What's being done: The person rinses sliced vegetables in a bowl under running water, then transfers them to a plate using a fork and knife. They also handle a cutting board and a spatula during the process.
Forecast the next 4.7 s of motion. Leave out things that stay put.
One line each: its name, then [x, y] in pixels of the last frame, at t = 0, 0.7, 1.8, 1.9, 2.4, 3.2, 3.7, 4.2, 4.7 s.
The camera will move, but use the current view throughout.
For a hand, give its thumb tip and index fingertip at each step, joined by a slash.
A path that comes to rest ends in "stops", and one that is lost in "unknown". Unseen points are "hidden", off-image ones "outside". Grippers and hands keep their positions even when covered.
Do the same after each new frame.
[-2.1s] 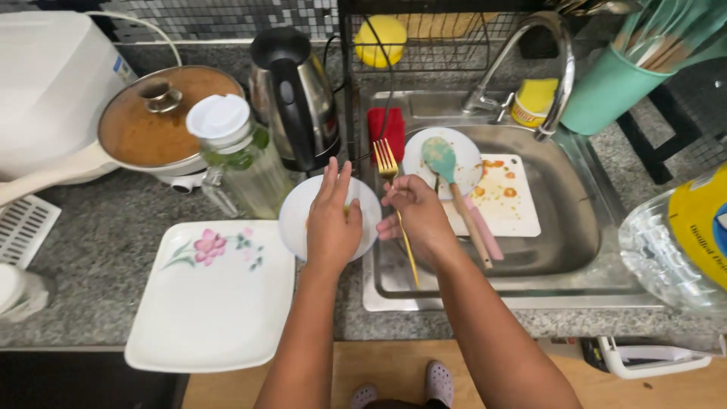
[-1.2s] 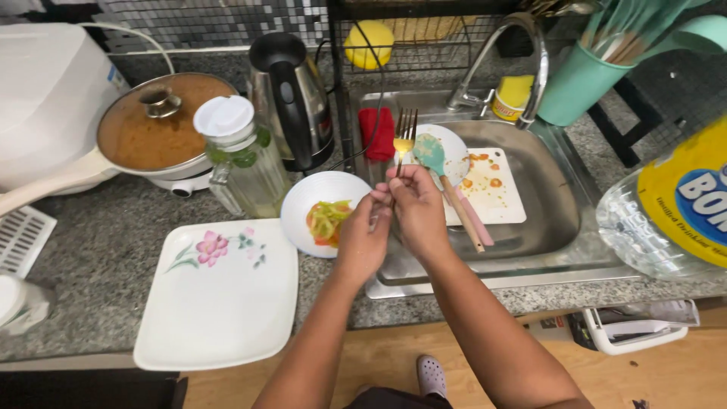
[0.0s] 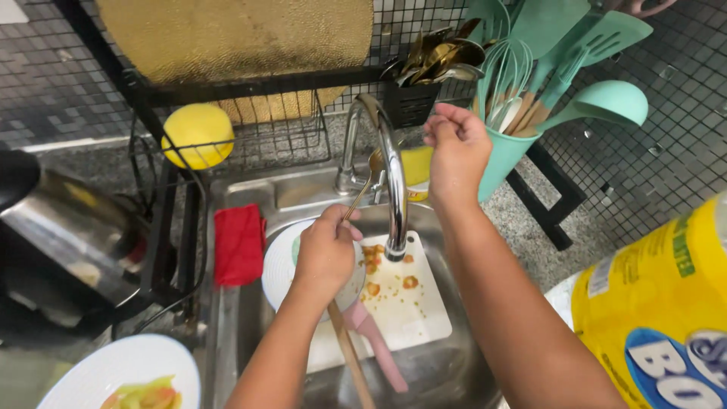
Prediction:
gold fork: [354, 206] [359, 183] [360, 183] [359, 183] [350, 189] [332, 235] [307, 286] outside outside
gold table knife: hidden hidden hidden hidden [416, 46] [456, 112] [413, 241] outside outside
left hand: [341, 227]/[355, 215] [346, 206]/[358, 197] [351, 202]/[364, 195] [350, 202]/[363, 195] [345, 207]/[358, 199] [325, 250]/[337, 234] [294, 309]/[308, 287] outside outside
right hand: [440, 117]/[439, 108] [429, 71]/[437, 72] [411, 67]/[420, 67] [411, 65]/[421, 65] [420, 39]/[426, 42] [460, 104]/[466, 106] [406, 237]/[417, 232] outside/[184, 404] outside/[182, 396]

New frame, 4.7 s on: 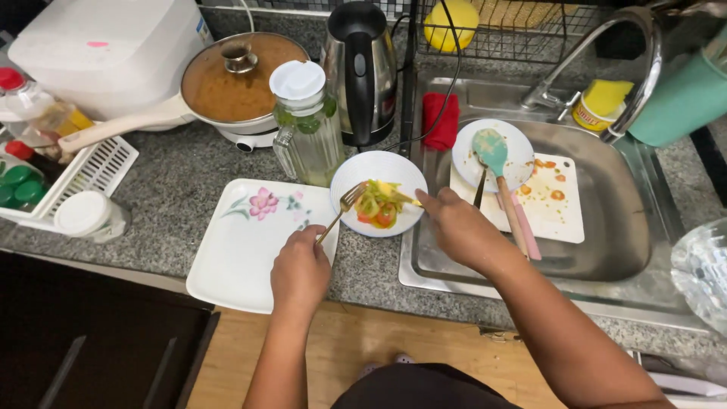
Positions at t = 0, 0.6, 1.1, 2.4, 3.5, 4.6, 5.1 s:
gold fork: [331, 225] [329, 221] [326, 219] [221, 229] [269, 229] [343, 212] [302, 222]
gold table knife: [434, 207] [435, 214] [435, 227] [321, 223] [395, 230] [448, 216] [417, 221]
red tomato slice: hidden hidden hidden hidden hidden [383, 209] [343, 211]
left hand: [316, 246]/[321, 230] [303, 242]/[317, 232] [302, 233]/[316, 228] [203, 238]/[218, 228] [242, 238]/[262, 231] [318, 227]/[329, 219] [275, 238]/[294, 227]
right hand: [441, 222]/[417, 191] [429, 215]/[431, 215] [428, 230]/[430, 227] [317, 225]/[318, 222] [398, 234]/[393, 228] [450, 216]/[445, 218] [415, 223]/[411, 216]

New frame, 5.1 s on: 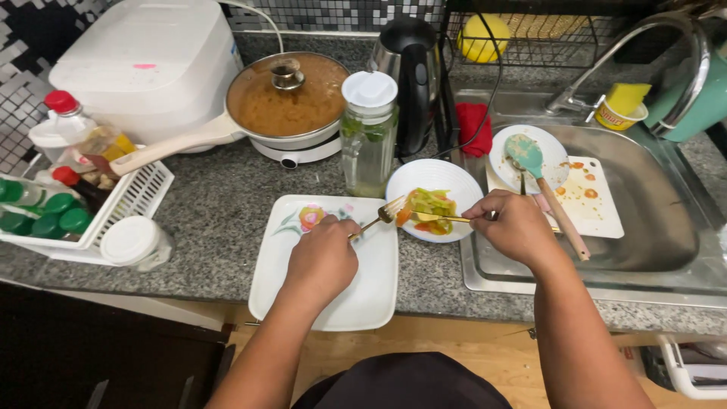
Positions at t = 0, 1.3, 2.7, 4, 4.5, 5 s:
gold fork: [365, 227] [281, 232] [282, 239] [405, 212] [411, 210] [383, 216]
gold table knife: [477, 220] [377, 222] [375, 225] [502, 222] [495, 221] [487, 218]
red tomato slice: [403, 215] [344, 215] [341, 218] [329, 214] stops
left hand: [340, 245]/[356, 234] [259, 249]/[275, 234] [264, 256]/[274, 244] [389, 228]/[391, 222] [391, 228]/[389, 216] [359, 236]/[364, 231]
right hand: [475, 223]/[469, 216] [374, 225]/[368, 220] [377, 227]/[372, 227] [506, 217]/[502, 217] [493, 221]/[486, 218] [486, 217]/[481, 212]

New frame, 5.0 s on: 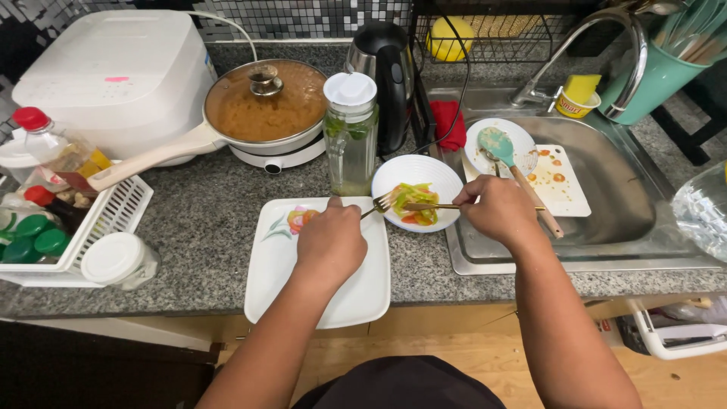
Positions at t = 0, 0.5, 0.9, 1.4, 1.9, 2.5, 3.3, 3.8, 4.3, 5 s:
gold fork: [367, 212] [298, 230] [283, 235] [285, 229] [292, 226] [293, 228] [291, 225] [364, 211] [393, 206] [387, 202]
gold table knife: [466, 207] [393, 222] [379, 226] [377, 229] [386, 223] [375, 227] [384, 222] [466, 210] [474, 207] [478, 204]
green tomato slice: [399, 201] [332, 216] [318, 219] [320, 216] stops
left hand: [345, 234]/[349, 228] [278, 245]/[285, 235] [263, 252]/[271, 241] [269, 247]/[274, 236] [274, 246]/[278, 237] [276, 244]/[280, 236] [274, 242]/[281, 232] [344, 229]/[349, 223] [373, 219]/[374, 209] [366, 214]/[369, 208]
right hand: [465, 206]/[460, 202] [391, 223]/[386, 220] [379, 227]/[372, 225] [380, 229]/[373, 226] [385, 228]/[380, 224] [374, 228]/[371, 229] [382, 222]/[381, 223] [467, 208]/[466, 207] [475, 204]/[471, 204] [477, 203]/[470, 201]

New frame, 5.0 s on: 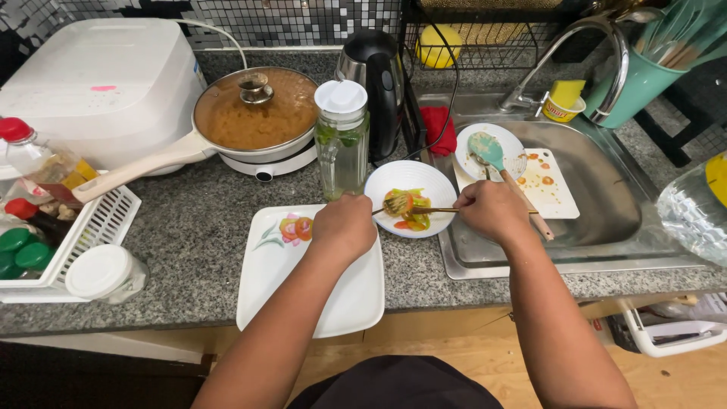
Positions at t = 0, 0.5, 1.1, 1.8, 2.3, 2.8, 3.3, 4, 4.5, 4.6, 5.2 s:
gold fork: [377, 211] [332, 230] [282, 239] [294, 242] [287, 242] [297, 251] [299, 254] [298, 253] [297, 253] [297, 254] [287, 250]
gold table knife: [466, 210] [433, 222] [374, 231] [382, 238] [390, 232] [397, 232] [386, 235] [380, 237] [384, 236] [383, 237] [376, 235]
orange tomato slice with green pepper strip: [400, 204] [365, 218] [305, 229] [322, 236] [329, 233] [330, 234] [330, 234] [328, 234] [330, 235] [330, 235] [322, 234]
left hand: [358, 224]/[360, 218] [306, 247]/[316, 241] [263, 256]/[269, 245] [276, 255]/[278, 246] [266, 257]/[270, 247] [277, 265]/[280, 255] [277, 265]/[282, 257] [278, 267]/[283, 259] [276, 264]/[281, 256] [277, 263]/[280, 256] [266, 265]/[271, 255]
right hand: [465, 209]/[458, 207] [433, 223]/[429, 219] [375, 232]/[369, 229] [387, 238]/[379, 236] [395, 236]/[387, 234] [400, 237]/[394, 233] [385, 235]/[383, 237] [382, 240]/[377, 236] [385, 234]/[380, 236] [384, 236]/[380, 236] [375, 235]/[369, 236]

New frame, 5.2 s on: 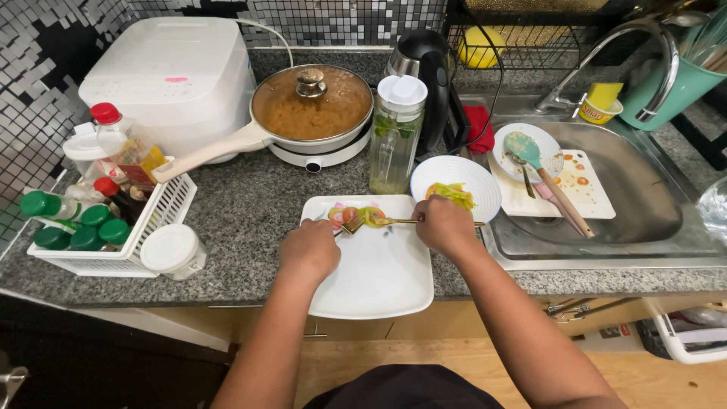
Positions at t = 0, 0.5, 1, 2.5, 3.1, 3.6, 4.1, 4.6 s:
gold fork: [341, 231] [318, 226] [314, 229] [339, 230] [331, 232] [334, 223] stops
gold table knife: [424, 222] [409, 217] [395, 220] [413, 219] stops
left hand: [323, 243]/[325, 236] [303, 238]/[303, 235] [298, 242]/[299, 238] [325, 237]/[325, 233] [313, 244]/[316, 241] [321, 237]/[322, 229] stops
right hand: [423, 221]/[416, 222] [412, 216]/[407, 218] [398, 221]/[394, 222] [416, 222]/[413, 217] [416, 221]/[412, 218] [416, 220]/[410, 218] [415, 223]/[410, 224] [417, 225]/[411, 227]

